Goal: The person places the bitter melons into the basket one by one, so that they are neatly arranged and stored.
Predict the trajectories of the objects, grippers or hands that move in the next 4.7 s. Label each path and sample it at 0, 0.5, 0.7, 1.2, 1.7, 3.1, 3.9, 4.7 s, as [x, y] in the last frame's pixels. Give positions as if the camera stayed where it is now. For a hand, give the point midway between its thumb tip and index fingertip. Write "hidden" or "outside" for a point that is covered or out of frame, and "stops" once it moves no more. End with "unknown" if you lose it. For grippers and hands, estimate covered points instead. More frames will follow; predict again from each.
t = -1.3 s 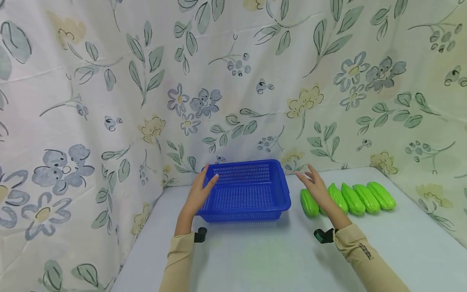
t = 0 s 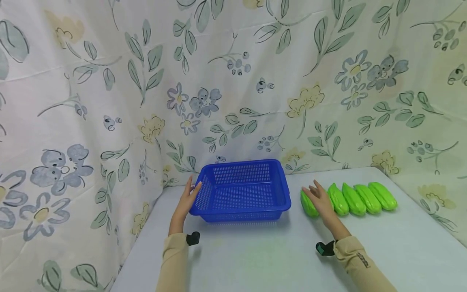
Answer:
green bitter melon: [309, 204] [309, 204] [309, 204] [309, 204] [309, 204] [298, 194] [298, 182] [284, 165]
right hand: [311, 185] [310, 187] [309, 188] [304, 190] [301, 193] [303, 189] [305, 176] [293, 159]

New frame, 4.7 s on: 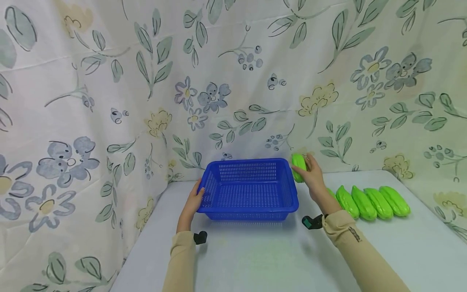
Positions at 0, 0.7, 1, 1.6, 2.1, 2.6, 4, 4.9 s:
green bitter melon: [298, 167] [282, 162] [273, 162] [255, 162] [240, 165] [232, 168] [214, 185] [215, 195]
right hand: [302, 159] [285, 155] [276, 153] [256, 154] [241, 157] [232, 159] [213, 178] [215, 188]

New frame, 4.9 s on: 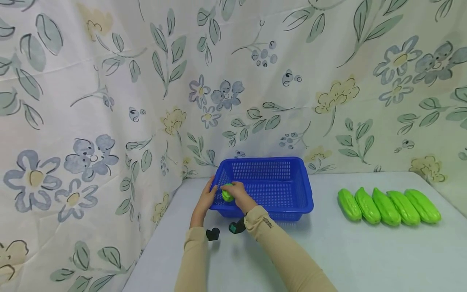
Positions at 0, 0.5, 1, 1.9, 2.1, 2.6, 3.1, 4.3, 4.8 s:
right hand: [227, 186] [226, 186] [226, 186] [229, 181] [231, 181] [235, 179] [246, 175] [266, 170] [279, 170]

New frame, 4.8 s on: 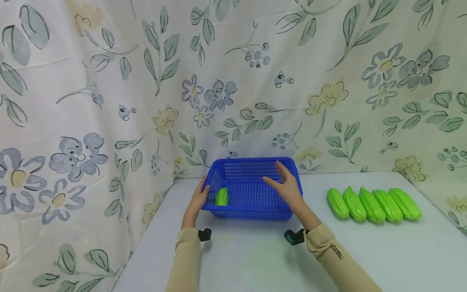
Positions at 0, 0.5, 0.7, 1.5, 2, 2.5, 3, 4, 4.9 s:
right hand: [271, 170] [282, 169] [287, 168] unknown

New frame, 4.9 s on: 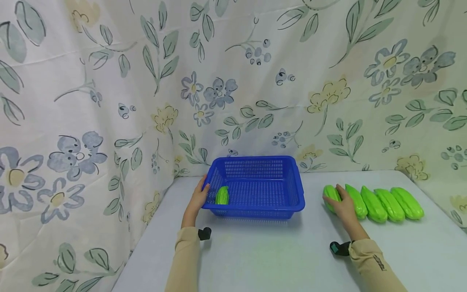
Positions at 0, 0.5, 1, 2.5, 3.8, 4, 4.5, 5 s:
green bitter melon: [332, 199] [332, 192] [333, 184] [305, 159] [267, 163] [260, 165] [251, 167] [242, 170]

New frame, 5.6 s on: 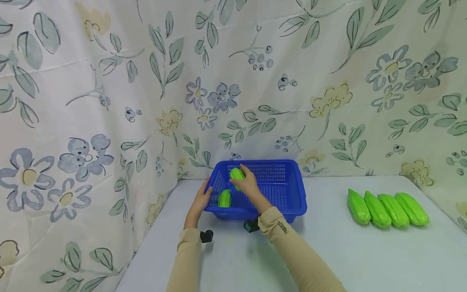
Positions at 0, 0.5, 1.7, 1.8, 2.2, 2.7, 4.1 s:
green bitter melon: [237, 178] [235, 185] [236, 193] [236, 193] [234, 200] stops
right hand: [236, 172] [233, 178] [233, 186] [233, 186] [232, 187] [233, 187] [240, 181]

